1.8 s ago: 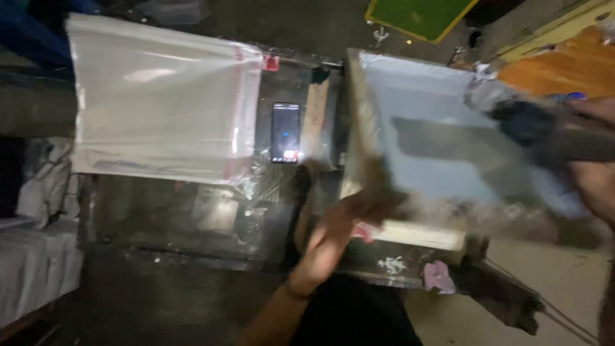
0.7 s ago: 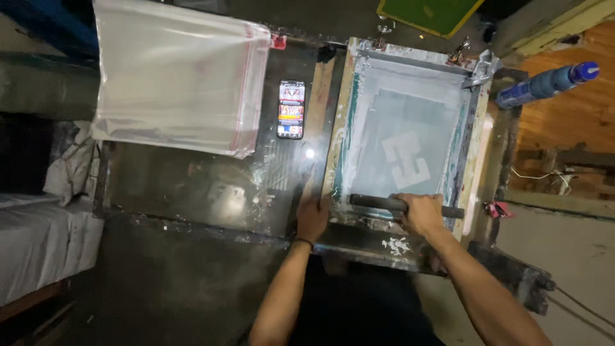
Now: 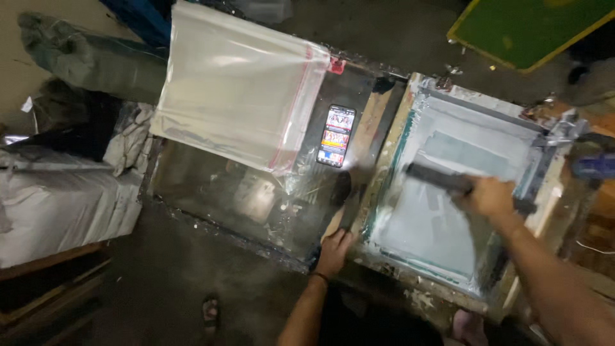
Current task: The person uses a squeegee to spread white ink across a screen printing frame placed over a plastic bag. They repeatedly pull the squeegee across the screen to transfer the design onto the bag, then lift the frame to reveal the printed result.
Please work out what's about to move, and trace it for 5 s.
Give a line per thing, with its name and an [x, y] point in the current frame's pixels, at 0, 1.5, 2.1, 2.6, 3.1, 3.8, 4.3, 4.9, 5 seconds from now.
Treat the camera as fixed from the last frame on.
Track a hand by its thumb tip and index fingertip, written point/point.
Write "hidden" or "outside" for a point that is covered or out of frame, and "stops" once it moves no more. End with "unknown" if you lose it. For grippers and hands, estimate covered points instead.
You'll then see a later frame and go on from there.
black squeegee: [471, 188] hidden outside [533, 151] [460, 154] [460, 198] [454, 230] outside outside
wooden screen printing frame: [459, 197] hidden [546, 181] [461, 192] [452, 181] [451, 179] [456, 189] [606, 191] outside
clear plastic bag with white logo: hidden [494, 217] [272, 199] [337, 161] [337, 161] hidden hidden hidden hidden
left hand: [354, 240]/[355, 247] [420, 229]/[423, 221] [217, 208]/[220, 193] [358, 235]/[357, 247] [352, 231]/[347, 244] [350, 233]/[350, 242] [338, 229]/[351, 243] [388, 234]/[385, 234] [393, 228]/[393, 228]

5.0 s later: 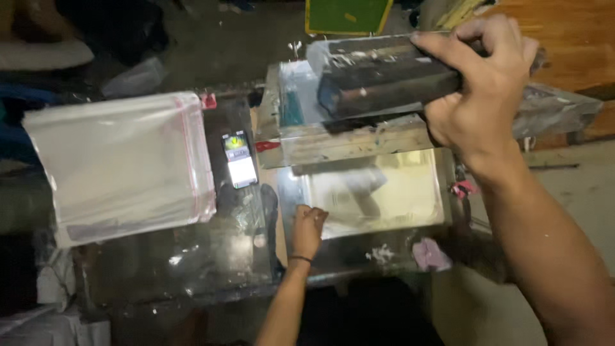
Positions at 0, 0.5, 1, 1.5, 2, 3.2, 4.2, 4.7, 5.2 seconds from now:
black squeegee: [423, 72] [427, 1] [404, 115] [363, 114] [369, 215] [398, 200] [404, 141] [409, 102] [350, 96]
wooden screen printing frame: [404, 111] [385, 77] [342, 132] [352, 154] [348, 156] [373, 147] [359, 141] [350, 137] [351, 158]
clear plastic bag with white logo: [377, 194] [283, 212] [182, 256] [182, 256] hidden hidden hidden hidden hidden
clear plastic bag with white logo: hidden hidden hidden hidden hidden hidden [246, 211] [184, 239] [184, 239]
left hand: [327, 219]/[327, 218] [217, 263]/[222, 253] [224, 251]/[220, 234] [297, 240]/[304, 247] [293, 239]/[301, 249] [302, 256]/[303, 242] [192, 260]/[194, 251] [192, 257]/[176, 249] [295, 239]/[297, 253]
right hand: [442, 94]/[420, 43] [447, 34]/outside [420, 129]/[410, 98] [354, 125]/[347, 114] [371, 229]/[354, 213] [381, 192]/[385, 181] unknown

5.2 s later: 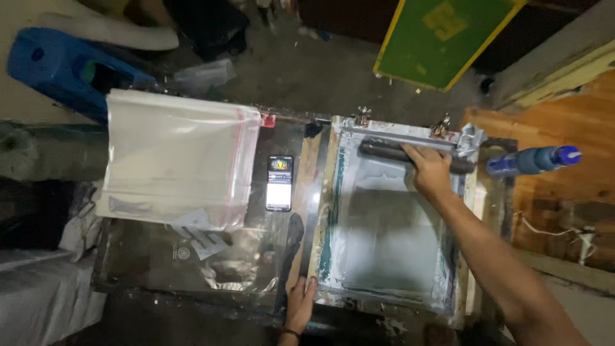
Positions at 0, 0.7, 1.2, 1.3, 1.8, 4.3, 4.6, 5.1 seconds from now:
black squeegee: [416, 158] [404, 154] [394, 279] [396, 281] [405, 187] [521, 188] [425, 165] [400, 260]
wooden screen printing frame: [396, 216] [394, 213] [386, 220] [389, 212] [397, 208] [411, 208] [401, 206] [394, 210]
left hand: [315, 281]/[312, 296] [313, 281]/[311, 295] [306, 283]/[303, 272] [306, 278]/[308, 276] [309, 284]/[312, 282] [266, 253]/[275, 247] [318, 273]/[316, 288] [314, 275]/[316, 287]
right hand: [415, 171]/[401, 146] [406, 165]/[399, 150] [394, 288]/[393, 279] [396, 289]/[394, 279] [407, 196]/[403, 187] [496, 207]/[550, 166] [427, 177]/[430, 163] [392, 265]/[395, 258]

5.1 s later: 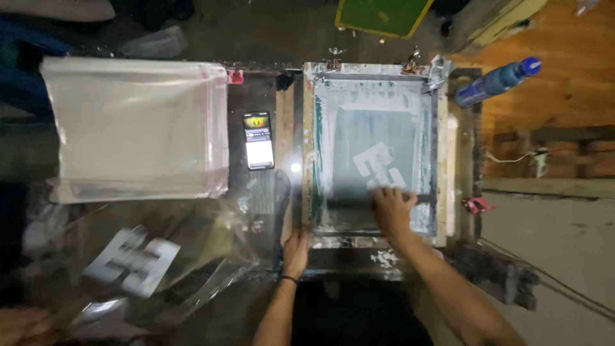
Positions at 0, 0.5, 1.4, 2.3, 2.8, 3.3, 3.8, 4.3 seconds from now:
black squeegee: [384, 200] [384, 158] [508, 106] hidden hidden [414, 105] [380, 164] [383, 191]
wooden screen printing frame: [373, 154] [377, 146] [441, 120] hidden hidden [369, 138] [371, 150] [371, 148]
clear plastic bag with white logo: hidden hidden [392, 196] [231, 185] [169, 226] [159, 224] stops
left hand: [305, 230]/[309, 241] [307, 232]/[309, 244] [343, 223]/[341, 207] [167, 233]/[171, 217] [155, 292]/[146, 282] [316, 229]/[318, 241] [307, 229]/[304, 239] [305, 232]/[303, 229]
right hand: [378, 207]/[380, 199] [383, 169]/[380, 158] [500, 103]/[531, 91] unknown

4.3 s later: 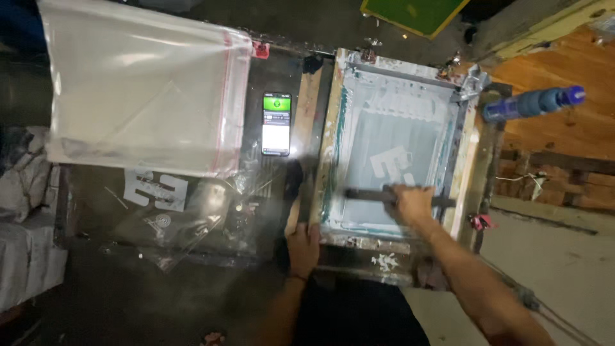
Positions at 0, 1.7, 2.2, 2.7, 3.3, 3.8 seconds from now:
black squeegee: [400, 198] hidden hidden hidden [417, 108] [389, 221]
clear plastic bag with white logo: hidden [410, 177] [262, 141] [172, 173] stops
left hand: [318, 228]/[313, 225] [323, 203]/[335, 191] [191, 175]/[200, 158] [264, 221]/[260, 205] [316, 224]/[316, 236] [313, 225]/[303, 207]

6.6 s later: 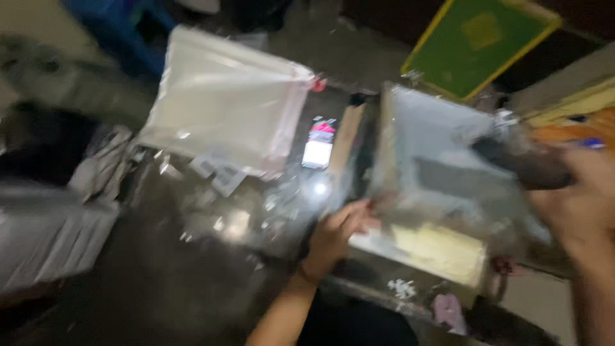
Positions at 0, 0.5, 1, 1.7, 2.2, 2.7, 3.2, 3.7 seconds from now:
black squeegee: [543, 168] [445, 153] [412, 256] [435, 197] [501, 211] outside [598, 41] [577, 118]
wooden screen printing frame: [466, 168] [420, 193] [418, 191] [428, 187] [480, 187] [544, 99] [502, 93] [471, 144]
clear plastic bag with white logo: hidden hidden hidden hidden hidden [433, 207] [365, 193] [267, 181]
left hand: [346, 216]/[354, 210] [338, 237]/[334, 251] [337, 231]/[340, 240] [334, 230]/[335, 244] [382, 242]/[369, 205] [383, 223]/[387, 223] [298, 185]/[306, 184] [212, 203]/[220, 198]
right hand: [532, 197]/[536, 159] [436, 162]/[435, 156] [399, 265]/[399, 248] [420, 201]/[415, 194] [520, 209]/[517, 198] outside [614, 88]/outside [555, 145]/[583, 111]

